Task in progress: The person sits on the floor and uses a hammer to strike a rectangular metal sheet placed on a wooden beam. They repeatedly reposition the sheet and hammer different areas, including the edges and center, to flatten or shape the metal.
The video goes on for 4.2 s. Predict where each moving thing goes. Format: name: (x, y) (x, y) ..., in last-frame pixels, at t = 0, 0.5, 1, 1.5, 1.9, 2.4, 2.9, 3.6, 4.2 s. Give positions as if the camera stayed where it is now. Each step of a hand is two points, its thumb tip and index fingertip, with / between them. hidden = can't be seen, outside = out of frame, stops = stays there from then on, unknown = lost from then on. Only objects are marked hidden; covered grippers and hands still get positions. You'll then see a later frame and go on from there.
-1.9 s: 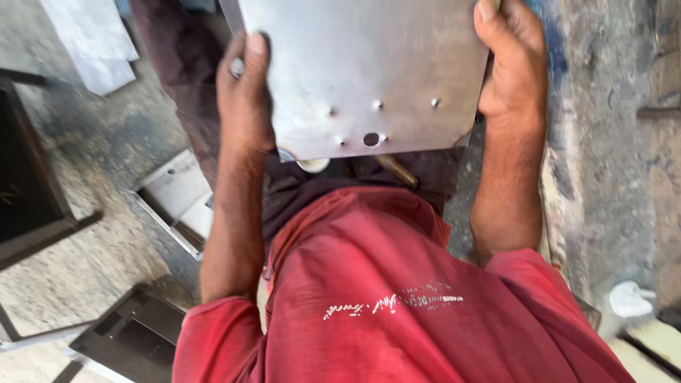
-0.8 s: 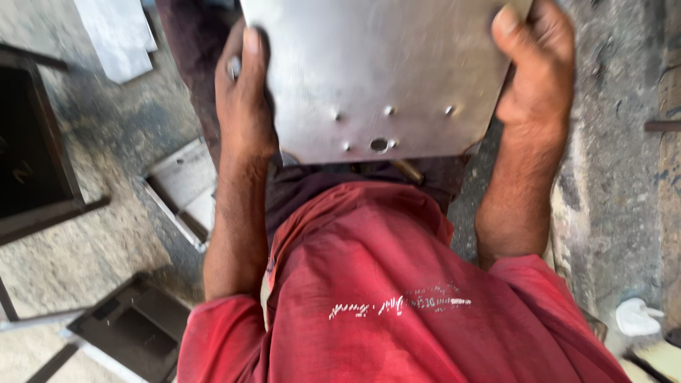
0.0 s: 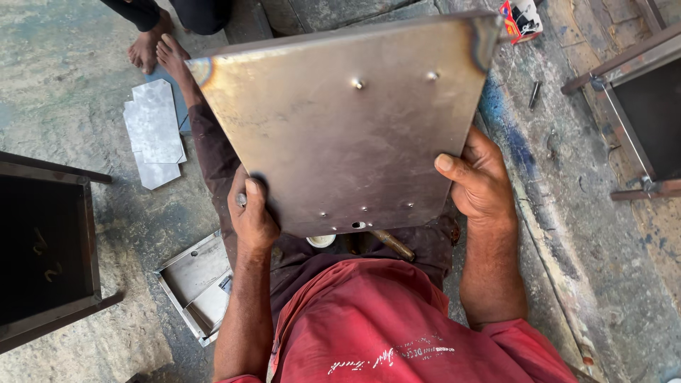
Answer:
rectangular steel sheet with folded edges: (351, 138) (353, 146) (308, 142) (279, 131) (230, 105) (210, 101) (237, 103) stops
small steel punch: (242, 199) (237, 218) (223, 186) (210, 193) (202, 195) (195, 184) (222, 165) (261, 136) (271, 139)
ball-peen hammer with tan handle: (389, 242) (389, 242) (389, 242) (389, 242) (389, 242) (389, 242) (389, 242) (389, 242) (319, 137)
left hand: (251, 182)/(263, 152) (250, 206)/(255, 170) (237, 164)/(239, 151) (231, 181)/(241, 166) (217, 175)/(219, 164) (205, 165)/(206, 156) (227, 149)/(215, 136) (268, 136)/(266, 135) (275, 139)/(268, 144)
right hand: (440, 158)/(437, 127) (434, 162)/(431, 135) (394, 179)/(396, 154) (358, 155)/(357, 156) (332, 138)/(328, 120) (302, 167)/(300, 153) (312, 130)/(316, 131) (319, 161)/(323, 161) (362, 180)/(362, 161)

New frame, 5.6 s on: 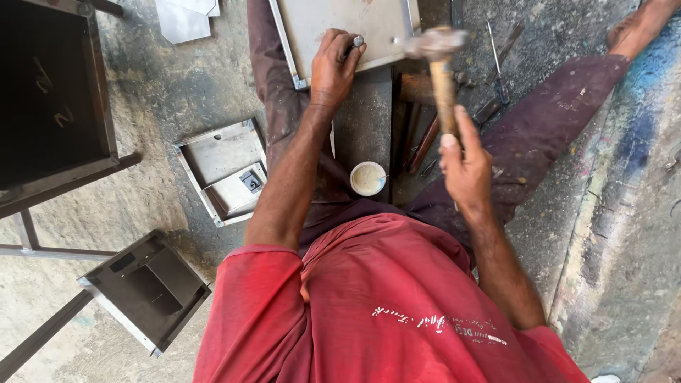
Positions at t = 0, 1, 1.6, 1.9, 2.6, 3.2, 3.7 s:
rectangular steel sheet with folded edges: (340, 13) (340, 13) (340, 13) (340, 13) (340, 13) (340, 13) outside
small steel punch: (358, 41) (382, 21) (384, 33) (382, 37) (367, 19) hidden hidden
ball-peen hammer with tan handle: (445, 101) (460, 133) (464, 84) (425, 77) (458, 96) (482, 127) (493, 115)
left hand: (361, 46)/(354, 42) (386, 27)/(380, 20) (387, 38)/(382, 30) (384, 42)/(380, 35) (377, 25)/(370, 21) (446, 114)/(444, 77) (354, 54)/(360, 32)
right hand: (446, 140)/(459, 109) (459, 159)/(468, 136) (470, 125)/(487, 93) (435, 109)/(444, 77) (459, 134)/(473, 105) (477, 109)/(483, 99) (446, 106)/(470, 88)

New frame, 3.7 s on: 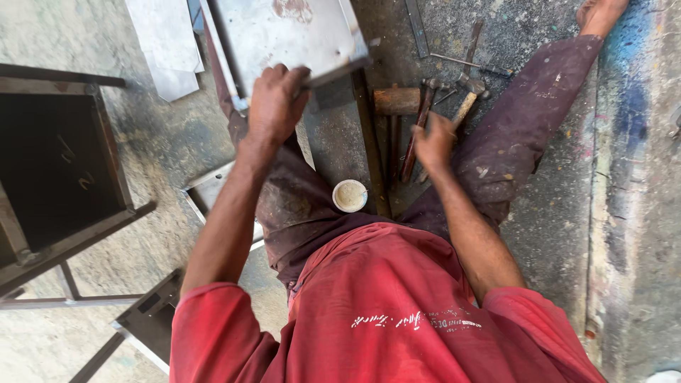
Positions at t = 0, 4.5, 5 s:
rectangular steel sheet with folded edges: (282, 27) hidden outside
small white paper cup: (349, 196) (677, 169) (673, 170)
right hand: (411, 116)/(430, 96) (660, 157)/outside (497, 93)/(506, 76)

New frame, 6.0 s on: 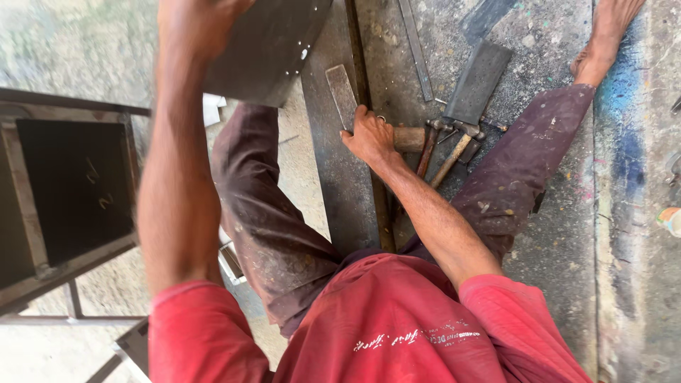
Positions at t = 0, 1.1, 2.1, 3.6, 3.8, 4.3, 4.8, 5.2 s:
rectangular steel sheet with folded edges: (261, 43) (203, 146) (153, 172) (294, 126) (289, 122) (284, 129) (290, 130) (293, 134)
ball-peen hammer with red handle: (428, 151) (426, 159) (432, 194) (472, 201) (466, 199) (430, 170) (379, 130) (372, 136)
short flat steel bar: (343, 97) (332, 107) (332, 107) hidden hidden hidden hidden hidden
left hand: outside (150, 227)/(163, 194) (135, 248)/(150, 201) (232, 140)/(239, 126) (229, 132)/(236, 122) (222, 129)/(231, 114) (241, 129)/(225, 115) (240, 130)/(222, 119)
right hand: (342, 132)/(361, 116) (408, 179)/(414, 170) (403, 218)/(403, 211) (453, 232)/(460, 229) (448, 231)/(455, 227) (417, 203)/(425, 191) (388, 159)/(390, 134) (385, 168)/(385, 143)

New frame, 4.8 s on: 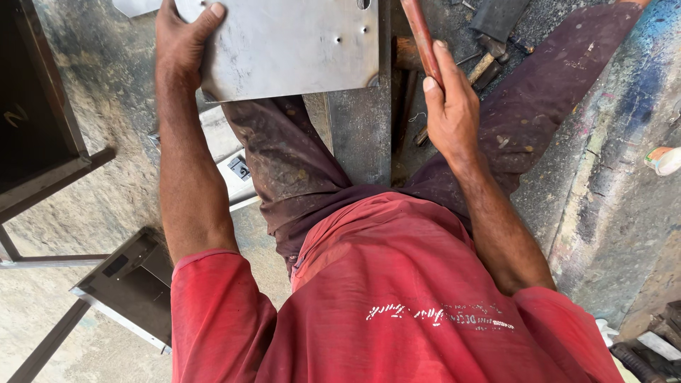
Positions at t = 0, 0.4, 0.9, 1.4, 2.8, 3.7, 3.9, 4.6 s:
rectangular steel sheet with folded edges: (289, 27) (291, 33) (290, 36) (290, 35) (302, 22) (307, 22) (306, 12) (306, 15)
ball-peen hammer with red handle: (421, 37) (407, 45) (399, 66) (394, 62) (438, 14) outside outside outside
left hand: (225, 17)/outside (221, 18)/outside (217, 19)/(173, 3) (216, 12)/(201, 6) (244, 22)/(199, 2) (247, 14)/outside (252, 15)/outside (249, 23)/(207, 4)
right hand: (430, 79)/(441, 44) (420, 90)/(427, 56) (416, 115)/(420, 85) (419, 105)/(421, 75) (447, 64)/(461, 27) (419, 32)/outside (419, 36)/outside (417, 36)/outside

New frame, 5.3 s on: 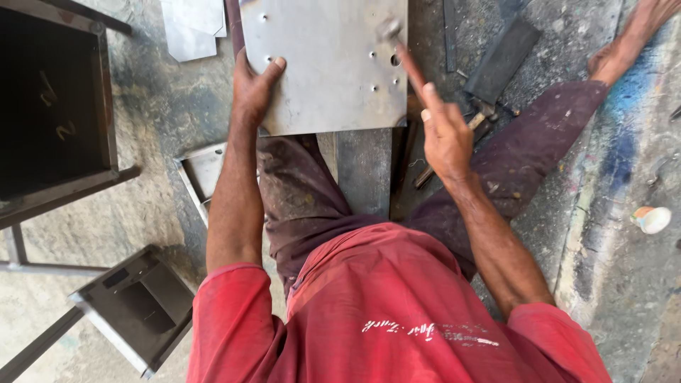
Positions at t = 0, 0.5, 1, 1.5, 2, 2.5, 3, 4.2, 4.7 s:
rectangular steel sheet with folded edges: (328, 64) (328, 62) (333, 59) (335, 44) (325, 58) (324, 61) (323, 63) (324, 51) (324, 55)
ball-peen hammer with red handle: (412, 70) (405, 80) (437, 80) (523, 78) (462, 108) (444, 75) (410, 79) (406, 102) (421, 112)
left hand: (285, 62)/(248, 43) (282, 61)/(251, 45) (281, 56)/(258, 46) (263, 26)/(254, 39) (267, 38)/(255, 35) (286, 50)/(237, 17) (284, 57)/(248, 27) (290, 46)/(239, 2) (288, 50)/(243, 15)
right hand: (426, 115)/(431, 86) (424, 117)/(430, 89) (440, 124)/(452, 99) (500, 136)/(527, 108) (458, 153)/(472, 128) (449, 124)/(463, 95) (419, 121)/(424, 95) (419, 142)/(423, 115) (422, 148)/(428, 125)

